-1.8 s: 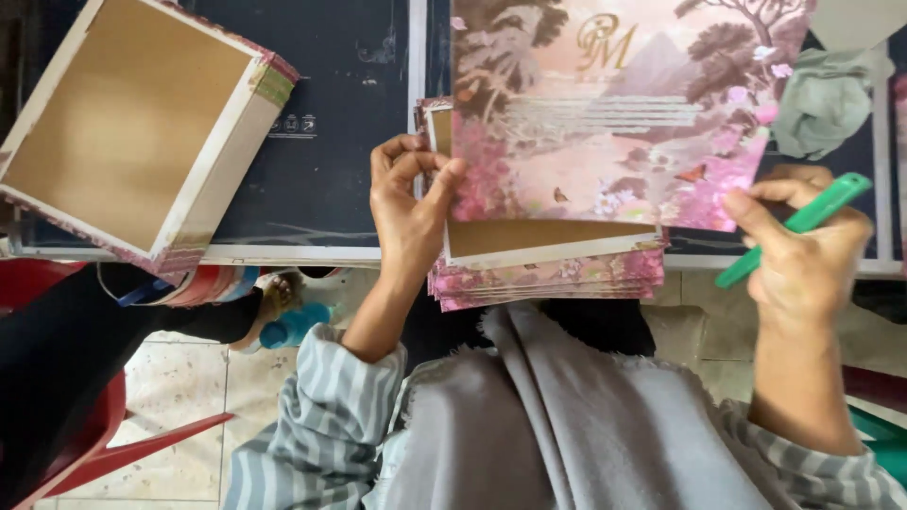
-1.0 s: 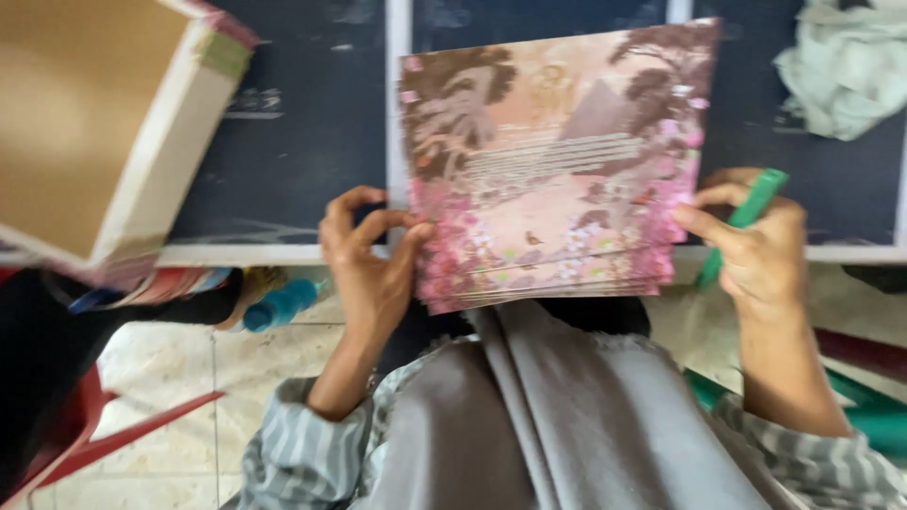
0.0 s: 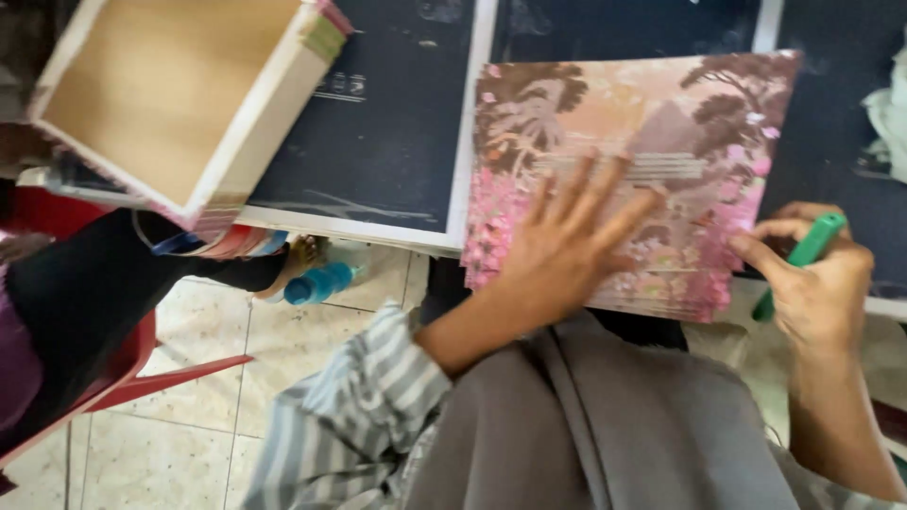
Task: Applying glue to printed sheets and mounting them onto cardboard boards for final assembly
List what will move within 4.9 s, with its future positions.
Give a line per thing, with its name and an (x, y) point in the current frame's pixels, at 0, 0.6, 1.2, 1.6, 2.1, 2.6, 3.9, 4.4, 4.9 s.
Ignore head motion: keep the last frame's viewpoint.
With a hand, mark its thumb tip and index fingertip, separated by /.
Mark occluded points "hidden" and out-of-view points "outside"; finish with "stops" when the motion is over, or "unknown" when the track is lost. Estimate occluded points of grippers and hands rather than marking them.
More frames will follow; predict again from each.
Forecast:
green plastic stick tool: (798, 265) (793, 264) (766, 239) (863, 192) (860, 220) stops
pink printed invitation sheet: (624, 167) (617, 166) (604, 156) (596, 168) stops
left hand: (629, 264)/(654, 192) (631, 270)/(658, 199) (635, 267)/(660, 195) (490, 211)/(469, 151) (388, 163)/(363, 126) (393, 157)/(364, 129) (391, 175)/(370, 158) (447, 191)/(418, 175) (520, 283)/(528, 248)
right hand: (736, 232)/(756, 229) (734, 235)/(754, 230) (741, 226)/(767, 231) (877, 209)/outside (552, 266)/(564, 247) (496, 318)/(521, 290) (796, 264)/(819, 229) outside unknown

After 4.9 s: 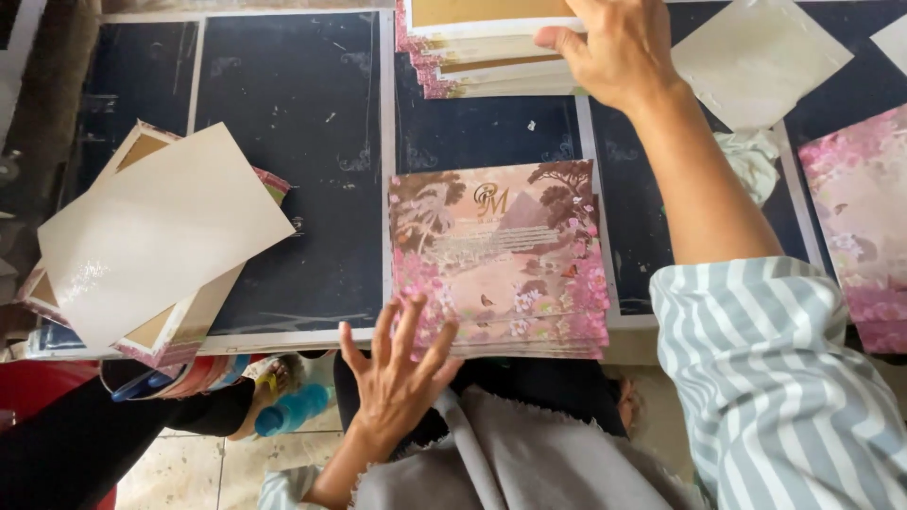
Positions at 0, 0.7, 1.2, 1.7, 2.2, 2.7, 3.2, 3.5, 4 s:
pink printed invitation sheet: (163, 234) (155, 230) (222, 178) (526, 200) (484, 237) (489, 233) (480, 237) (481, 240) (496, 235)
brown board with white border: (504, 108) (484, 253) (482, 261) (482, 261) hidden hidden hidden hidden hidden
left hand: (461, 350)/(451, 316) (308, 206)/(240, 208) (244, 220)/(235, 246) (386, 261)/(380, 263) (376, 299)/(374, 306) (385, 300)/(383, 304) (388, 302)/(380, 304) (387, 302)/(379, 304) (547, 322)/(535, 268)

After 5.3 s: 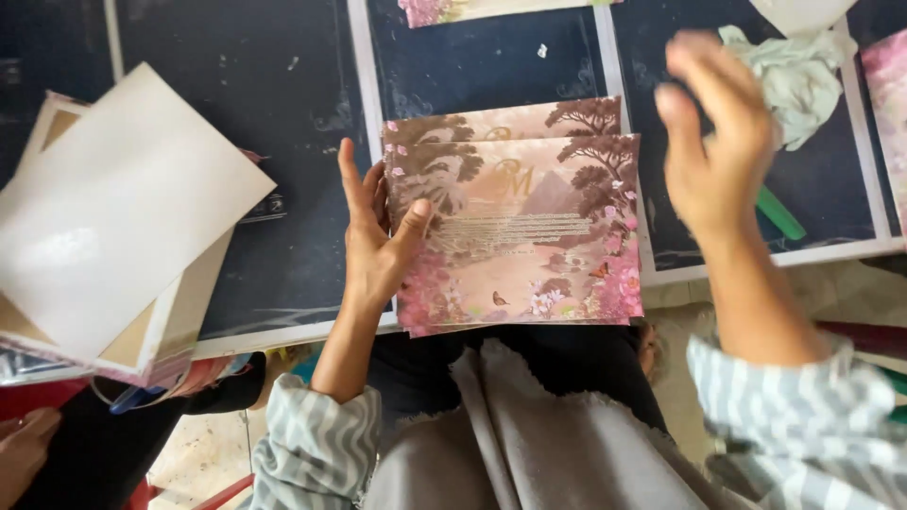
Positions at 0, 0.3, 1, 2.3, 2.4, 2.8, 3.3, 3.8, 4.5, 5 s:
green plastic stick tool: (772, 208) (624, 194) (394, 173) hidden hidden (695, 167) stops
pink printed invitation sheet: (120, 213) (120, 213) (120, 213) (91, 232) (84, 236) (22, 288) hidden (563, 171) (538, 200) (529, 210)
brown board with white border: hidden hidden hidden outside outside (493, 20) (456, 363) (456, 363) hidden hidden
left hand: (424, 201)/(345, 143) (418, 244)/(378, 195) (410, 238)/(375, 200) (271, 175)/(189, 193) (242, 189)/(194, 202) (106, 197)/(96, 231) outside/(7, 461) (414, 236)/(415, 248) (415, 285)/(412, 294) (404, 280)/(400, 288)
right hand: (666, 92)/(667, 54) outside (437, 183)/(423, 147) outside outside outside (555, 272)/(539, 229) (701, 227)/(715, 221) (664, 244)/(681, 233) (650, 259)/(673, 248)

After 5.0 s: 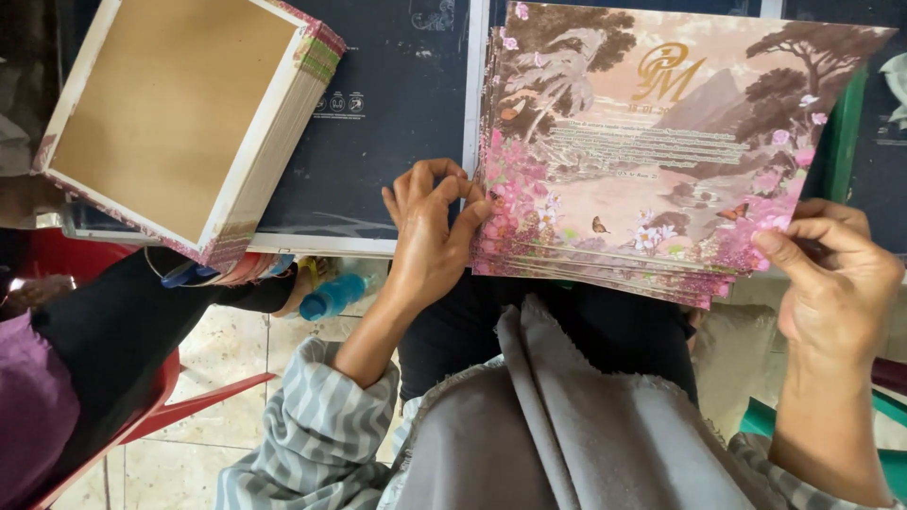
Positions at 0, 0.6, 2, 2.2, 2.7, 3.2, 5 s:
pink printed invitation sheet: (652, 144) (649, 140) (644, 142) (643, 144) (636, 154) (624, 153) (624, 153)
left hand: (486, 201)/(478, 210) (485, 204)/(479, 210) (683, 230)/(687, 154) (681, 230)/(683, 152) (657, 156)/(637, 66) (642, 140)/(637, 62) (347, 97)/(232, 81)
right hand: (756, 234)/(789, 226) (746, 235)/(772, 233) (738, 237)/(771, 232) (736, 236)/(765, 232) (736, 235)/(778, 211) (812, 163)/(859, 145) unknown

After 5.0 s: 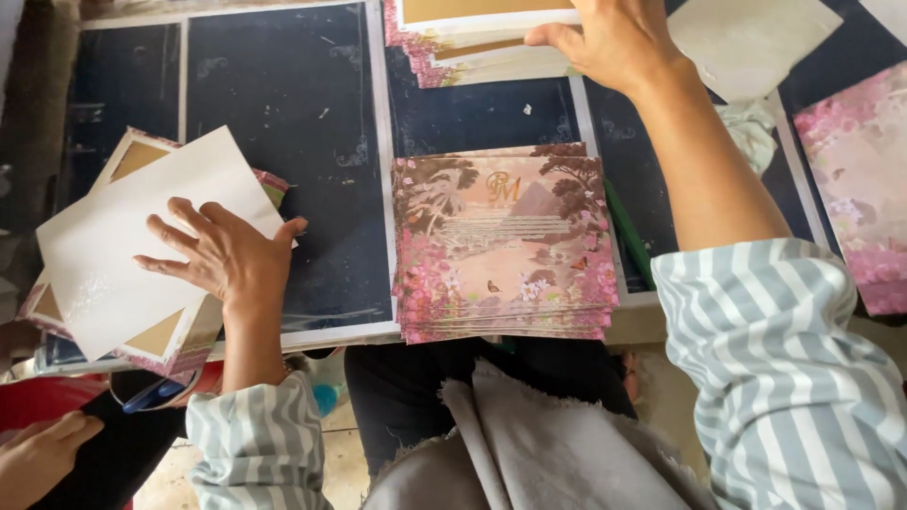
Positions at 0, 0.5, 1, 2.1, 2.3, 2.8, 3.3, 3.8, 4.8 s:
pink printed invitation sheet: (163, 238) (142, 243) (88, 122) (517, 195) (502, 198) (499, 205) (486, 211) (489, 211) (498, 207)
left hand: (301, 222)/(208, 223) (269, 243)/(235, 236) (78, 190)/(77, 209) (418, 276)/(409, 284) (416, 282)/(406, 286) (412, 287)/(401, 288) (413, 290)/(398, 290) (417, 289)/(398, 288) (554, 242)/(536, 177)

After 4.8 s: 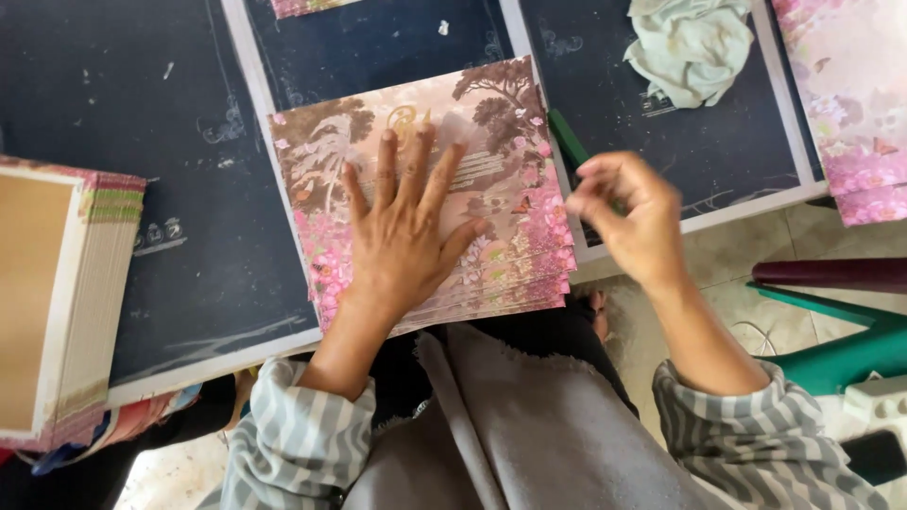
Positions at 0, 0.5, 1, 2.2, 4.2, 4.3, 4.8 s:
green plastic stick tool: (571, 144) (555, 225) (539, 196) hidden hidden hidden hidden
pink printed invitation sheet: hidden hidden hidden outside (446, 203) (435, 201) (407, 248)
brown board with white border: hidden hidden hidden outside (398, 331) (398, 331) hidden
left hand: (489, 223)/(457, 141) (488, 222)/(448, 137) (486, 230)/(438, 130) (417, 209)/(344, 126) (305, 288)/(302, 285) (314, 301)/(310, 305) (341, 342)/(337, 348)
right hand: (567, 198)/(580, 170) (569, 224)/(547, 209) (545, 200)/(535, 185) outside (710, 165)/(727, 115) (680, 173)/(696, 124) (568, 234)/(578, 210)

